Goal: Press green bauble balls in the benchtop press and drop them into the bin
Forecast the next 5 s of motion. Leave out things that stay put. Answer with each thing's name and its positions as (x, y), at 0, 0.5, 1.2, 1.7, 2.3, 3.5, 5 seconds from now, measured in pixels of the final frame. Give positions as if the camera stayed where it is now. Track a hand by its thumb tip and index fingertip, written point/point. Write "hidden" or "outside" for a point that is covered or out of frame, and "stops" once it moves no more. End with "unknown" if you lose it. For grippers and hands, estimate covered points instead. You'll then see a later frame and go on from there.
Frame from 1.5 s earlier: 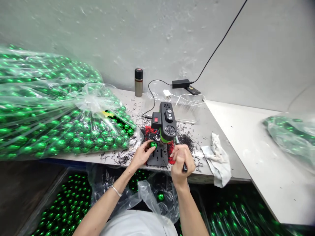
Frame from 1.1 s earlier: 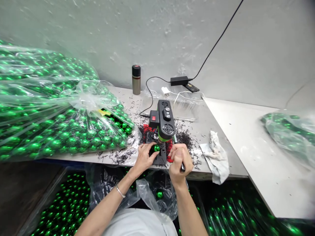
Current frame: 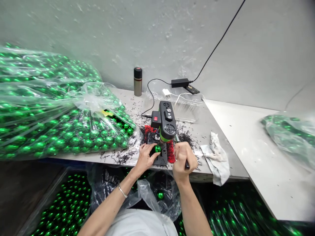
green bauble ball: (158, 149) (148, 180) hidden hidden hidden hidden hidden
green bauble ball: hidden hidden (145, 142) (156, 148) (157, 150) (158, 150) (141, 178)
press lever with black grip: (185, 160) (183, 161) (183, 163) (182, 162) (182, 163) (174, 165) (182, 163)
left hand: (158, 152)/(157, 146) (138, 140)/(138, 137) (145, 140)/(146, 139) (158, 151)/(157, 144) (159, 152)/(158, 146) (160, 151)/(158, 146) (142, 176)/(146, 167)
right hand: (180, 150)/(175, 159) (179, 150)/(175, 161) (179, 150)/(173, 160) (179, 150)/(174, 162) (178, 150)/(173, 159) (173, 161)/(167, 165) (179, 151)/(174, 162)

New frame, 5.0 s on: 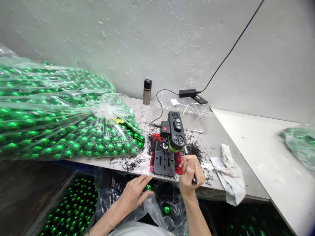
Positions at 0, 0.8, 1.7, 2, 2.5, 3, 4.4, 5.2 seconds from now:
green bauble ball: (140, 144) (151, 151) (164, 159) (165, 158) (166, 159) (166, 159) (154, 186) hidden
green bauble ball: hidden (144, 139) (144, 139) (144, 139) (144, 139) (144, 139) (144, 139) (150, 142)
press lever with black grip: (192, 175) (192, 175) (191, 176) (191, 177) (185, 178) (185, 178) (194, 173) (194, 174)
left hand: (149, 186)/(153, 176) (151, 147)/(153, 145) (165, 162)/(165, 154) (167, 160)/(165, 153) (168, 161)/(166, 154) (168, 161)/(166, 154) (153, 161)/(151, 150) (153, 141)/(152, 138)
right hand: (189, 162)/(183, 173) (188, 163)/(183, 174) (187, 163)/(182, 174) (187, 164)/(181, 174) (184, 172)/(177, 176) (183, 172)/(177, 176) (190, 159)/(182, 166) (190, 160)/(182, 167)

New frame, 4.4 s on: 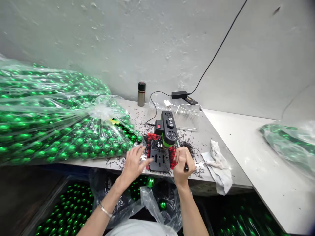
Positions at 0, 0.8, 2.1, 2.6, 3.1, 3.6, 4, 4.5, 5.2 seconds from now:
green bauble ball: (139, 139) (145, 141) (160, 156) (161, 156) (161, 156) (161, 156) (161, 156) (155, 159) hidden
press lever with black grip: (185, 164) (185, 165) (187, 163) (186, 166) (178, 172) (178, 171) (174, 171) (186, 164) (183, 167)
left hand: (149, 159)/(147, 148) (148, 140)/(147, 137) (162, 158)/(160, 152) (163, 159)/(162, 153) (163, 159)/(162, 153) (163, 159)/(162, 153) (163, 159)/(162, 153) (157, 163)/(157, 155) (139, 137)/(135, 139)
right hand: (182, 152)/(175, 159) (181, 153)/(175, 160) (182, 151)/(178, 161) (181, 155)/(177, 165) (176, 166)/(171, 171) (177, 166)/(171, 171) (174, 166)/(169, 170) (182, 151)/(177, 160) (179, 156)/(175, 166)

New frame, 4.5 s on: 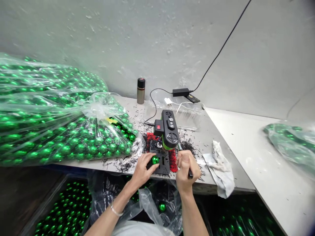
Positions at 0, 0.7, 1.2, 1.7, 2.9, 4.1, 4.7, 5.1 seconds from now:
green bauble ball: hidden hidden (148, 151) (146, 154) (148, 153) (161, 157) stops
press lever with black grip: (188, 170) (185, 172) (185, 173) (185, 173) (184, 172) (183, 175) stops
left hand: (157, 165)/(157, 156) (139, 136)/(134, 139) (149, 149)/(149, 146) (151, 154)/(147, 149) (150, 151)/(149, 147) (163, 161)/(162, 154) stops
right hand: (184, 156)/(178, 165) (181, 160)/(176, 170) (181, 160)/(176, 171) (180, 161)/(176, 172) (180, 161)/(176, 171) (179, 165)/(174, 173) (178, 170)/(170, 173) (180, 165)/(173, 173)

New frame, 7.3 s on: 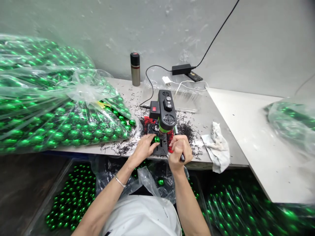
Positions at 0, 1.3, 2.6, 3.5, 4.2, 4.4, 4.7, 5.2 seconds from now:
green bauble ball: (132, 123) (132, 123) (138, 134) (145, 137) (157, 138) stops
left hand: (158, 142)/(158, 136) (161, 142)/(159, 135) (138, 135)/(140, 128) (144, 136)/(145, 134) (157, 141)/(156, 134) stops
right hand: (178, 143)/(171, 151) (178, 145)/(172, 153) (179, 141)/(171, 149) (179, 141)/(171, 150) (180, 136)/(172, 143) (180, 137)/(172, 144) (180, 139)/(172, 147) (178, 142)/(172, 152)

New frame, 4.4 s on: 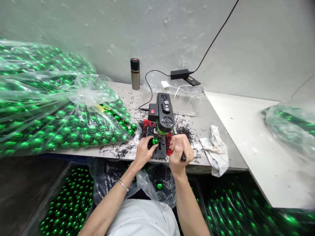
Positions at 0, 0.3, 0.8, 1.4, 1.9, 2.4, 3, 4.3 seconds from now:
green bauble ball: (155, 141) (154, 142) (156, 142) (157, 142) (156, 141) (155, 144) (125, 181) hidden
green bauble ball: (134, 127) (134, 127) (134, 127) (134, 127) (134, 127) (134, 127) hidden (156, 141)
press lever with black grip: (182, 153) (181, 154) (179, 156) (175, 158) (173, 159) (169, 158) (181, 153) (184, 151)
left hand: (156, 144)/(154, 138) (156, 145)/(155, 139) (157, 145)/(156, 139) (157, 145)/(157, 139) (158, 145)/(157, 139) (158, 145)/(158, 138) (135, 132)/(138, 129) (157, 144)/(156, 136)
right hand: (178, 140)/(170, 147) (177, 141)/(170, 150) (176, 145)/(170, 155) (173, 150)/(167, 156) (172, 154)/(166, 157) (169, 152)/(165, 157) (178, 140)/(170, 149) (179, 138)/(173, 149)

